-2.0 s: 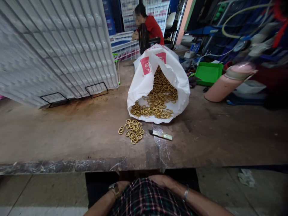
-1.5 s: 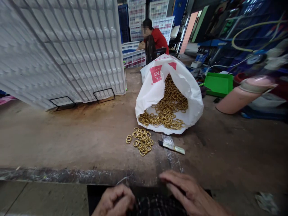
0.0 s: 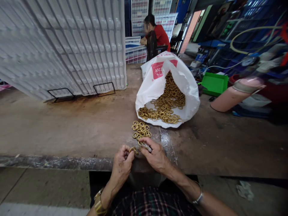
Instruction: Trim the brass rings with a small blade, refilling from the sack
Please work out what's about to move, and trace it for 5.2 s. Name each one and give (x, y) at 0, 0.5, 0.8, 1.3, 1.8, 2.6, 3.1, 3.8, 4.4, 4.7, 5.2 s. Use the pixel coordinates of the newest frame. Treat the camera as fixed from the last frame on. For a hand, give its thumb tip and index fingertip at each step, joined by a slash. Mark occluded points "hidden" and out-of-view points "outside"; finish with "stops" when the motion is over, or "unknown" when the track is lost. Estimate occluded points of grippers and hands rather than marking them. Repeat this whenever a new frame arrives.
small blade with taped handle: (146, 146) (143, 147) (144, 146) (142, 146) (144, 146) (138, 155) (138, 154) (134, 154) (142, 146) (140, 148) (139, 151)
brass ring: (133, 150) (135, 153) (136, 153) (136, 153) (136, 153) (133, 152) (132, 154) (129, 155) (132, 156) (131, 154) (131, 153)
left hand: (134, 151)/(131, 155) (137, 154)/(137, 157) (139, 153)/(137, 157) (139, 153)/(137, 155) (137, 153)/(137, 158) (133, 154)/(133, 156) (134, 155)/(132, 160) (131, 156)/(130, 161) (130, 158)/(130, 163) (130, 155)/(129, 163) (132, 155)/(129, 152)
right hand: (141, 147)/(138, 142) (138, 148)/(138, 152) (138, 148)/(137, 153) (137, 147)/(137, 153) (137, 147)/(140, 155) (142, 158)/(138, 158) (141, 156)/(138, 157) (138, 157)/(136, 156) (137, 150)/(136, 156) (133, 150)/(134, 159) (134, 153)/(132, 155)

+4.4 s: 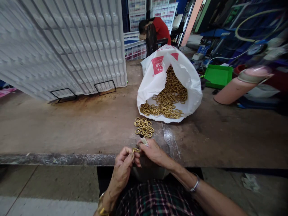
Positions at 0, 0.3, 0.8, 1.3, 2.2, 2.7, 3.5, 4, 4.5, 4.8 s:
small blade with taped handle: (144, 142) (143, 143) (143, 146) (143, 146) (144, 144) (144, 145) (141, 150) (138, 152) (137, 152) (141, 145)
brass ring: (135, 151) (134, 149) (134, 148) (133, 152) (136, 153) (136, 151) (134, 151) (132, 152) (131, 152) (129, 157)
left hand: (133, 152)/(133, 157) (133, 150)/(133, 157) (136, 149)/(132, 147) (138, 153)/(133, 151) (136, 151)/(136, 153) (136, 152)/(137, 155) (134, 153)/(134, 155) (134, 152)/(134, 154) (131, 151)/(133, 156) (129, 158)/(130, 164)
right hand: (140, 145)/(139, 151) (136, 145)/(138, 153) (137, 148)/(135, 150) (137, 147)/(140, 154) (138, 146)/(139, 152) (138, 147)/(138, 153) (139, 150)/(137, 154) (142, 153)/(138, 153) (141, 152)/(137, 152) (146, 147)/(142, 147)

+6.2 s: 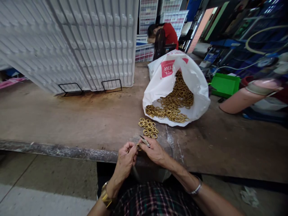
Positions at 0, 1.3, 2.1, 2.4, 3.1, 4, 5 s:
small blade with taped handle: (145, 142) (146, 141) (142, 148) (141, 148) (145, 134) (154, 131) (150, 140)
brass ring: (139, 146) (138, 147) (137, 149) (137, 150) (128, 159) hidden hidden
brass ring: hidden hidden hidden hidden hidden (147, 133) (142, 145)
left hand: (138, 144)/(136, 149) (138, 147)/(139, 152) (136, 147)/(136, 153) (137, 150)/(136, 156) (133, 149)/(133, 147) (139, 143)/(137, 143) (143, 146)/(143, 148)
right hand: (140, 143)/(140, 148) (140, 143)/(140, 149) (145, 150)/(141, 151) (146, 149)/(142, 150) (149, 136)/(146, 134) (149, 130)/(148, 134) (143, 142)/(142, 146)

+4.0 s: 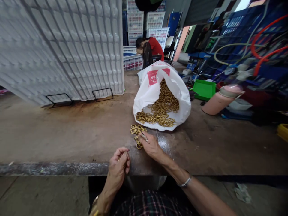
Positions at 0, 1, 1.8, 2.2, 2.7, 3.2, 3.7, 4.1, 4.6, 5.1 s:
small blade with taped handle: (144, 137) (141, 147) (139, 146) (135, 155) (136, 154) (138, 137) (135, 137) (127, 146) (134, 142) (132, 144)
brass ring: (138, 140) (133, 153) (131, 154) (129, 156) (130, 161) (124, 171) hidden hidden hidden hidden
left hand: (129, 151)/(128, 151) (133, 154)/(134, 157) (130, 155)/(129, 160) (129, 155)/(128, 160) (130, 161)/(129, 168) (127, 159)/(127, 156) (124, 156)/(124, 158) (124, 155)/(124, 159) (121, 156)/(123, 159) (122, 154)/(122, 153)
right hand: (139, 136)/(139, 141) (134, 150)/(133, 154) (134, 149)/(132, 153) (138, 156)/(134, 158) (141, 158)/(137, 157) (139, 140)/(138, 137) (137, 139)/(137, 136) (130, 148)/(128, 145) (135, 144)/(134, 141) (133, 145)/(130, 144)

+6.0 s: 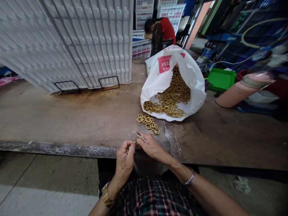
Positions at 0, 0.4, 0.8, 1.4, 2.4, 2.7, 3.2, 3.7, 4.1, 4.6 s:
small blade with taped handle: (142, 137) (141, 139) (141, 139) (137, 144) (144, 127) (144, 128) (139, 134) (139, 136) (141, 135) (136, 144)
brass ring: hidden hidden hidden hidden hidden (139, 132) (135, 144) (132, 142) (133, 142) (130, 144)
left hand: (135, 144)/(135, 148) (135, 143)/(136, 147) (133, 143)/(133, 146) (132, 145)/(133, 151) (130, 143)/(130, 147) (131, 140)/(130, 139) (134, 145)/(134, 141) (133, 144)/(134, 145) (132, 143)/(132, 147) (130, 142)/(131, 147)
right hand: (137, 138)/(140, 144) (136, 139)/(140, 145) (139, 140)/(136, 142) (142, 146)/(138, 145) (148, 129)/(145, 124) (141, 130)/(139, 131) (135, 143)/(133, 140) (135, 139)/(138, 145) (136, 136)/(136, 143) (138, 145)/(135, 146)

